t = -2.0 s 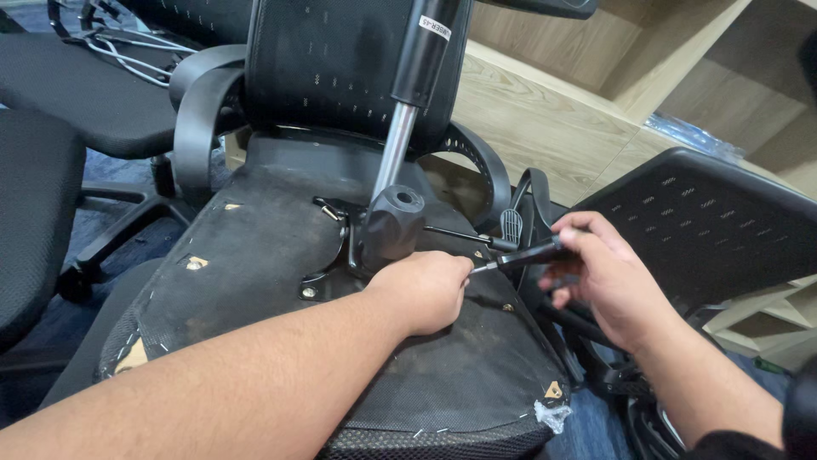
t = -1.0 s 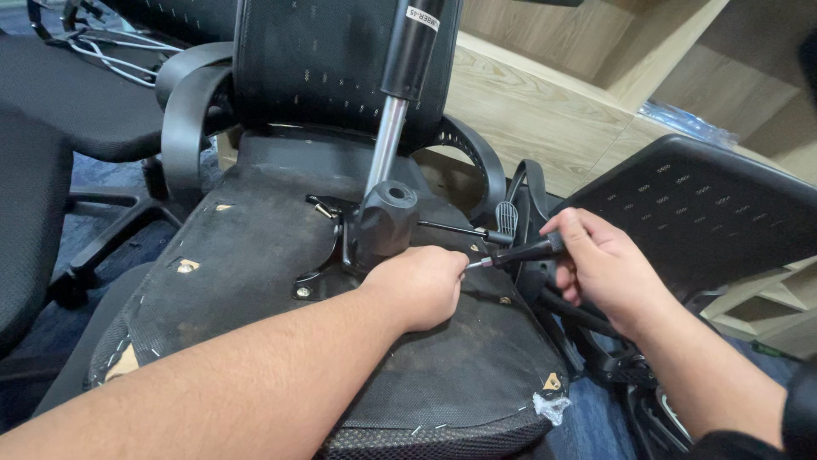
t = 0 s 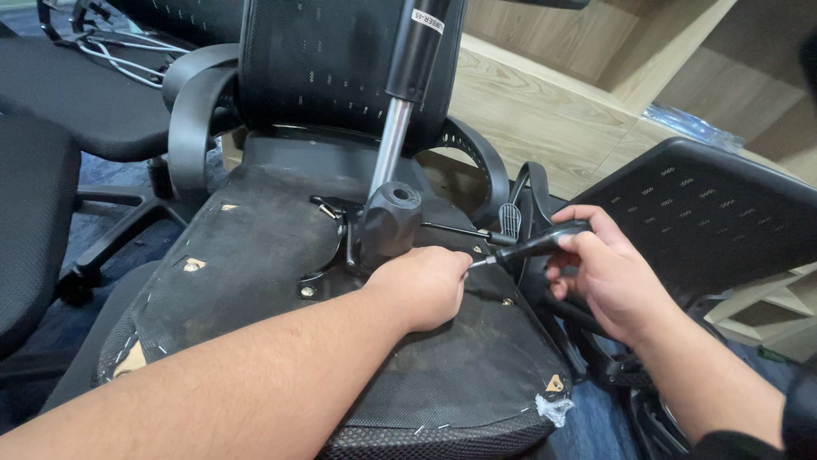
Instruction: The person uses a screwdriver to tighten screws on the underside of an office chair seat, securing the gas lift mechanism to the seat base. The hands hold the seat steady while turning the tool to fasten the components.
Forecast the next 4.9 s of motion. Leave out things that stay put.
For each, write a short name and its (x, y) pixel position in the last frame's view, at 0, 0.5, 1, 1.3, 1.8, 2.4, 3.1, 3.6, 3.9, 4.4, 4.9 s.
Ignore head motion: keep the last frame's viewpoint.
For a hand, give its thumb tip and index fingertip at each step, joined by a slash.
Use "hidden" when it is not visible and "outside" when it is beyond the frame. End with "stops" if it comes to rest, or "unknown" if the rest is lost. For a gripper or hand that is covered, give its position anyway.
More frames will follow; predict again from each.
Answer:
right hand: (571, 239)/(558, 225) (573, 240)/(560, 228) (564, 217)/(542, 232) (574, 222)/(554, 231) (563, 225)/(543, 238) (572, 245)/(560, 223) (565, 230)/(552, 221) (567, 242)/(554, 223) (558, 227)/(546, 217) (573, 244)/(564, 219) (571, 237)/(561, 233)

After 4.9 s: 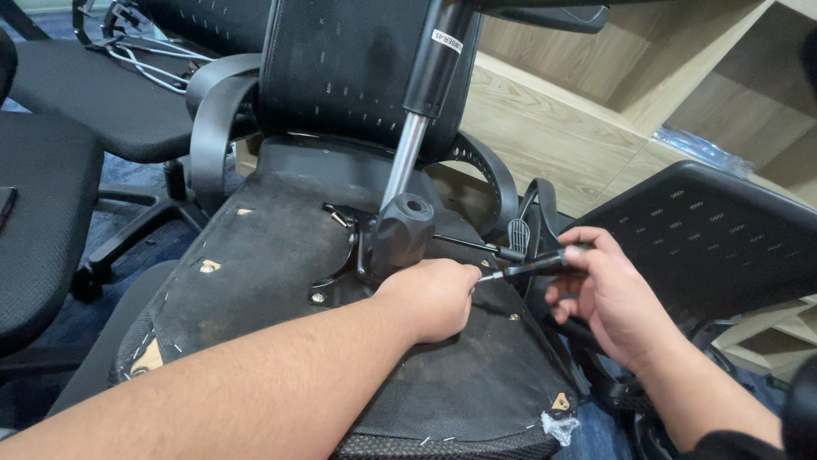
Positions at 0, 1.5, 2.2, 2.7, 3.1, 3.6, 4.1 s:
right hand: (580, 258)/(570, 254) (574, 252)/(564, 242) (569, 240)/(548, 254) (569, 250)/(557, 243) (570, 252)/(558, 245) (582, 266)/(570, 246) (577, 237)/(551, 252)

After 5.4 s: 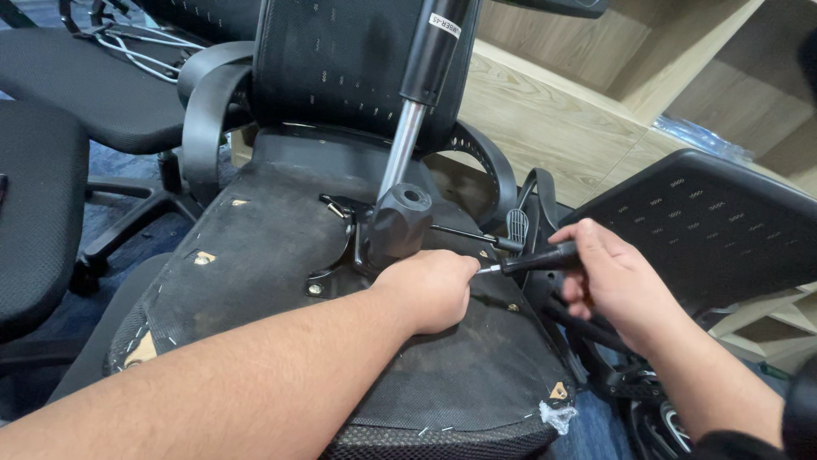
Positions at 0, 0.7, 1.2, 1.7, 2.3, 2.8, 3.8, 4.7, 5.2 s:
right hand: (580, 225)/(552, 240) (577, 256)/(567, 233) (581, 257)/(570, 240) (573, 227)/(548, 239) (568, 247)/(560, 235) (569, 261)/(565, 233) (570, 247)/(558, 232) (559, 239)/(547, 232) (572, 252)/(567, 233)

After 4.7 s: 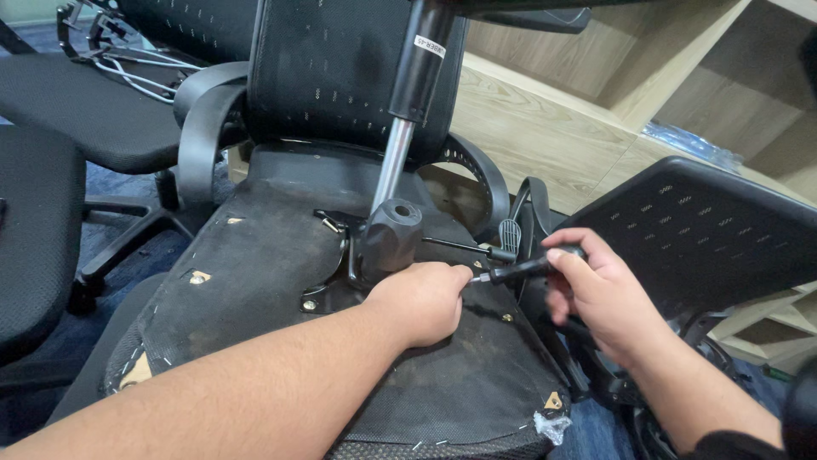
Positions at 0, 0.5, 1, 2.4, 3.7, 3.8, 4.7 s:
right hand: (550, 248)/(538, 241) (563, 261)/(558, 242) (569, 264)/(559, 246) (562, 245)/(555, 237) (562, 249)/(558, 227) (571, 263)/(565, 236) (571, 231)/(545, 247)

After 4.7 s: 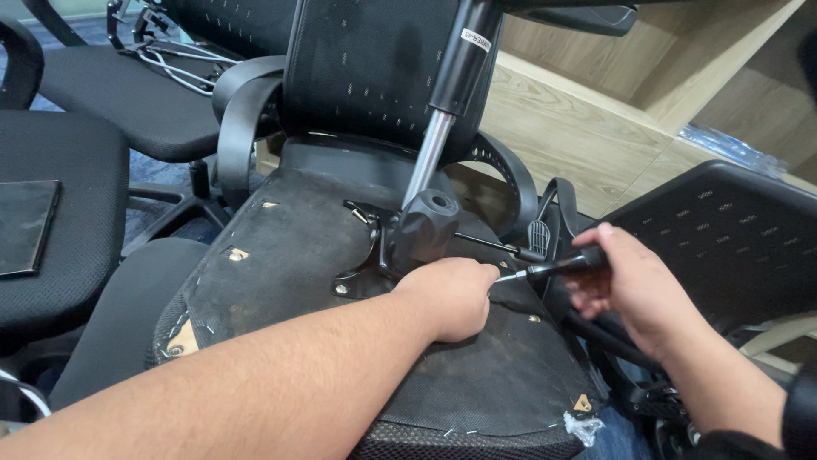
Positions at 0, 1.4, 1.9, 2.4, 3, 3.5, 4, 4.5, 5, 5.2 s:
right hand: (602, 233)/(574, 248) (594, 247)/(583, 232) (606, 265)/(599, 235) (603, 255)/(593, 244) (589, 243)/(581, 235) (605, 267)/(596, 243) (605, 264)/(591, 248) (599, 235)/(572, 247) (586, 245)/(574, 246) (592, 254)/(581, 248)

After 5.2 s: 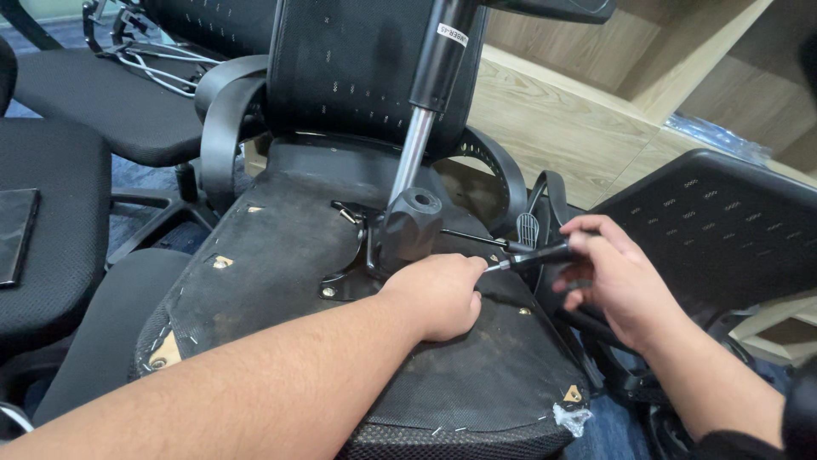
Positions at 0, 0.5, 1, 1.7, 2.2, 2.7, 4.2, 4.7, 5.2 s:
right hand: (580, 243)/(569, 238) (575, 222)/(559, 239) (566, 233)/(556, 242) (572, 233)/(556, 246) (578, 240)/(573, 222) (592, 250)/(586, 223) (577, 245)/(565, 227) (584, 243)/(571, 228) (584, 226)/(565, 239)

